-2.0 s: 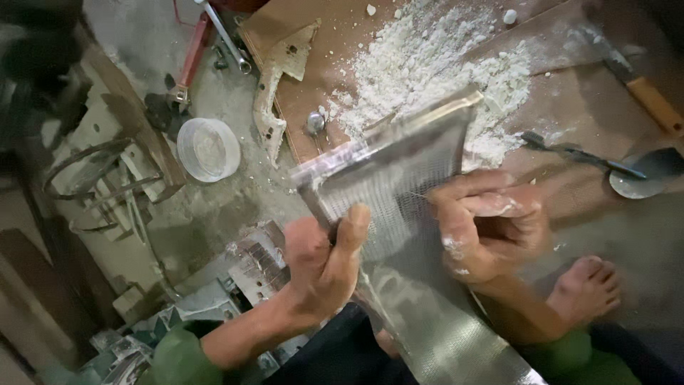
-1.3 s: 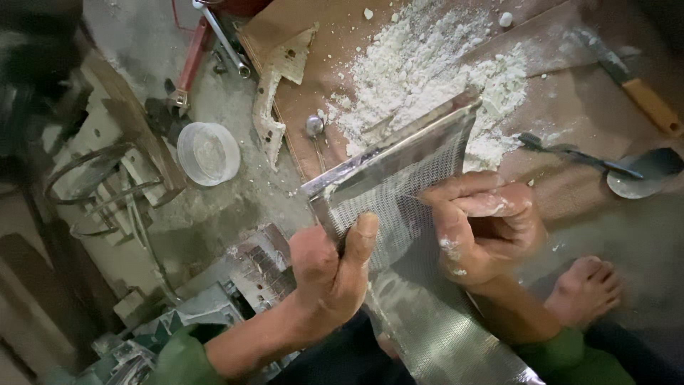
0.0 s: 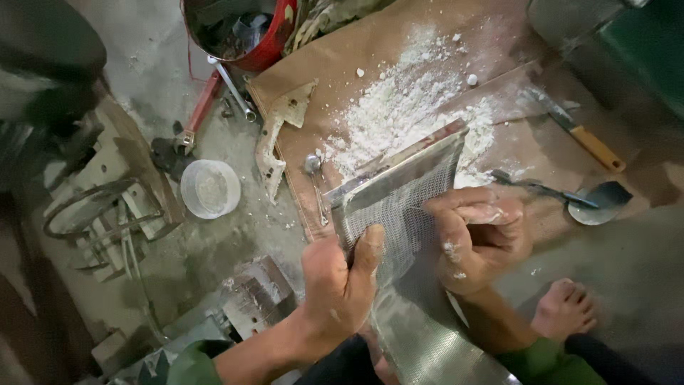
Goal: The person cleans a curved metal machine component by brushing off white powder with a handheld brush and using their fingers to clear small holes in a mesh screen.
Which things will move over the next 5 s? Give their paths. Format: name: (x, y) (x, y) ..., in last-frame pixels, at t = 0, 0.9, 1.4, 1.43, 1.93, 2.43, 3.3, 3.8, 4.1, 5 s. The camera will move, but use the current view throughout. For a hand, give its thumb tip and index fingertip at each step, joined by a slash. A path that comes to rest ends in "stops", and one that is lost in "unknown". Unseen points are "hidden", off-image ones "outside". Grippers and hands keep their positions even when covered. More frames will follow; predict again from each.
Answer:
curved perforated metal screen: (409, 273) (413, 276) (415, 276) (415, 276) (416, 275) (414, 276) (412, 275) (414, 278) (428, 270) (429, 268)
left hand: (375, 237)/(357, 271) (380, 240)/(357, 276) (383, 240)/(365, 274) (383, 240)/(364, 274) (387, 238)/(361, 277) (385, 238)/(362, 274) (384, 232)/(357, 272) (390, 233)/(378, 272) (404, 217)/(396, 249) (407, 205)/(399, 233)
right hand: (451, 212)/(458, 217) (454, 203)/(459, 217) (454, 212)/(465, 221) (453, 212)/(469, 220) (451, 209)/(459, 214) (448, 208)/(456, 217) (450, 192)/(458, 225) (459, 223)/(462, 221) (468, 198)/(481, 203) (449, 186)/(465, 201)

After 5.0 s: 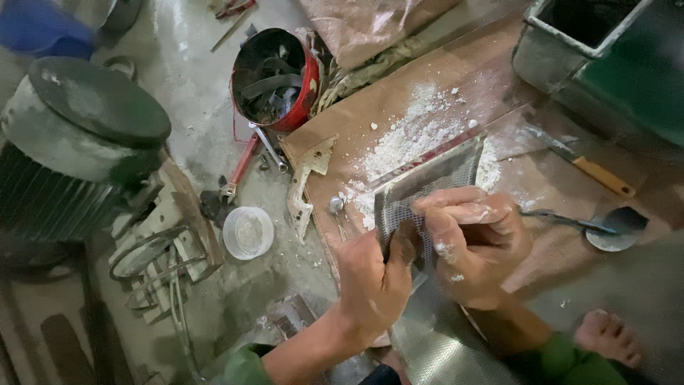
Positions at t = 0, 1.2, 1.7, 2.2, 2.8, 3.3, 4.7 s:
left hand: (405, 230)/(402, 255) (407, 229)/(401, 263) (405, 229)/(397, 260) (409, 229)/(395, 271) (406, 230)/(406, 254) (412, 233)/(398, 266) (404, 232)/(401, 252)
right hand: (435, 212)/(450, 224) (440, 210)/(449, 234) (424, 210)/(438, 227) (452, 210)/(470, 220) (434, 202)/(436, 216) (445, 208)/(462, 231) (425, 222)/(435, 224)

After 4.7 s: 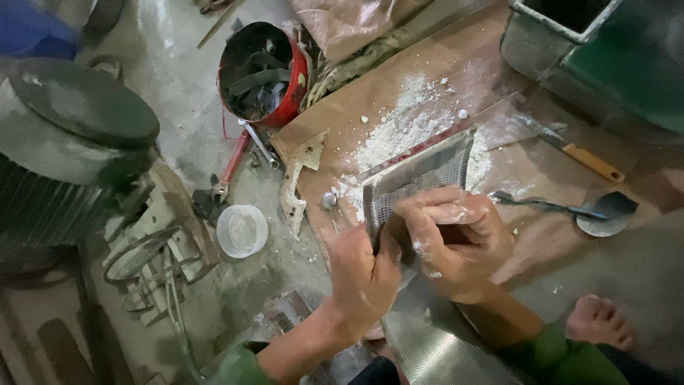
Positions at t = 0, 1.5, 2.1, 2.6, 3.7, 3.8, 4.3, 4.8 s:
curved perforated metal screen: (415, 281) (420, 274) (416, 275) (419, 275) (424, 272) stops
left hand: (391, 225)/(390, 246) (398, 219)/(386, 263) (394, 225)/(382, 261) (395, 227)/(378, 265) (361, 218)/(344, 258) (366, 226)/(353, 273) (384, 233)/(364, 286) (389, 235)/(368, 284)
right hand: (412, 215)/(421, 217) (446, 187)/(454, 204) (423, 205)/(420, 213) (424, 206)/(440, 234) (459, 187)/(477, 202) (458, 188)/(469, 197) (460, 189)/(477, 201) (454, 182)/(484, 200)

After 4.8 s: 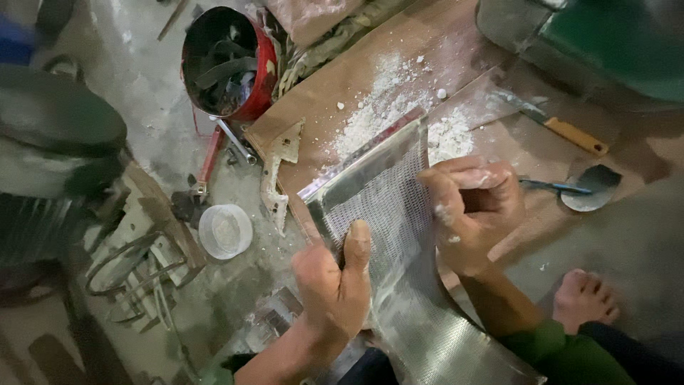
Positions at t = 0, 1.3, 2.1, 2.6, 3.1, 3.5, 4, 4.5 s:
curved perforated metal screen: (404, 274) (398, 288) stops
left hand: (364, 234)/(346, 287) (370, 241)/(347, 298) (370, 244)/(342, 307) (367, 240)/(335, 295) stops
right hand: (430, 173)/(462, 191) (441, 195)/(453, 207) (438, 191)/(450, 208) (437, 193)/(454, 210) (442, 188)/(461, 202) (432, 187)/(444, 210) (443, 190)/(453, 212) (442, 185)/(455, 209)

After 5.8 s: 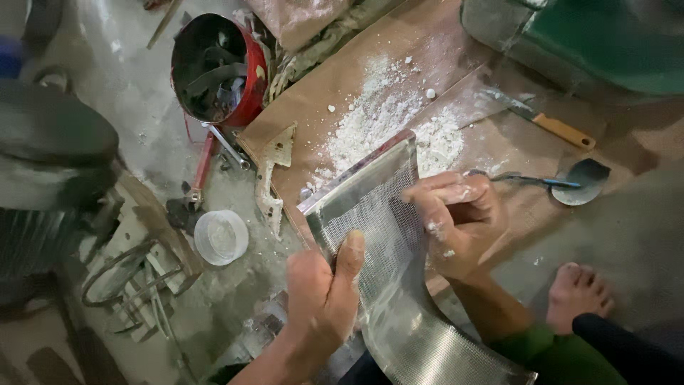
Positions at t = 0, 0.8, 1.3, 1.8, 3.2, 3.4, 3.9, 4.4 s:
right hand: (422, 190)/(428, 209) (416, 197)/(431, 211) (428, 187)/(436, 203) (442, 182)/(457, 195) (460, 174)/(470, 182) (437, 191)/(454, 204) (428, 186)/(452, 207) (421, 190)/(445, 210)

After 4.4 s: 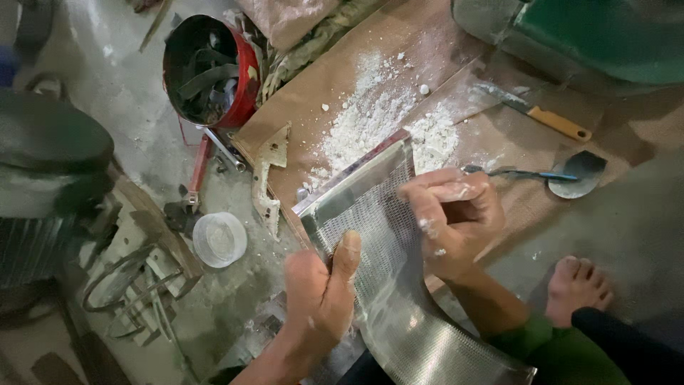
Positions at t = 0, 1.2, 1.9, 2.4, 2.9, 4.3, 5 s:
right hand: (413, 189)/(437, 208) (416, 195)/(436, 209) (427, 180)/(443, 201) (442, 188)/(457, 202) (413, 197)/(429, 203) (450, 174)/(472, 187) (438, 172)/(456, 184)

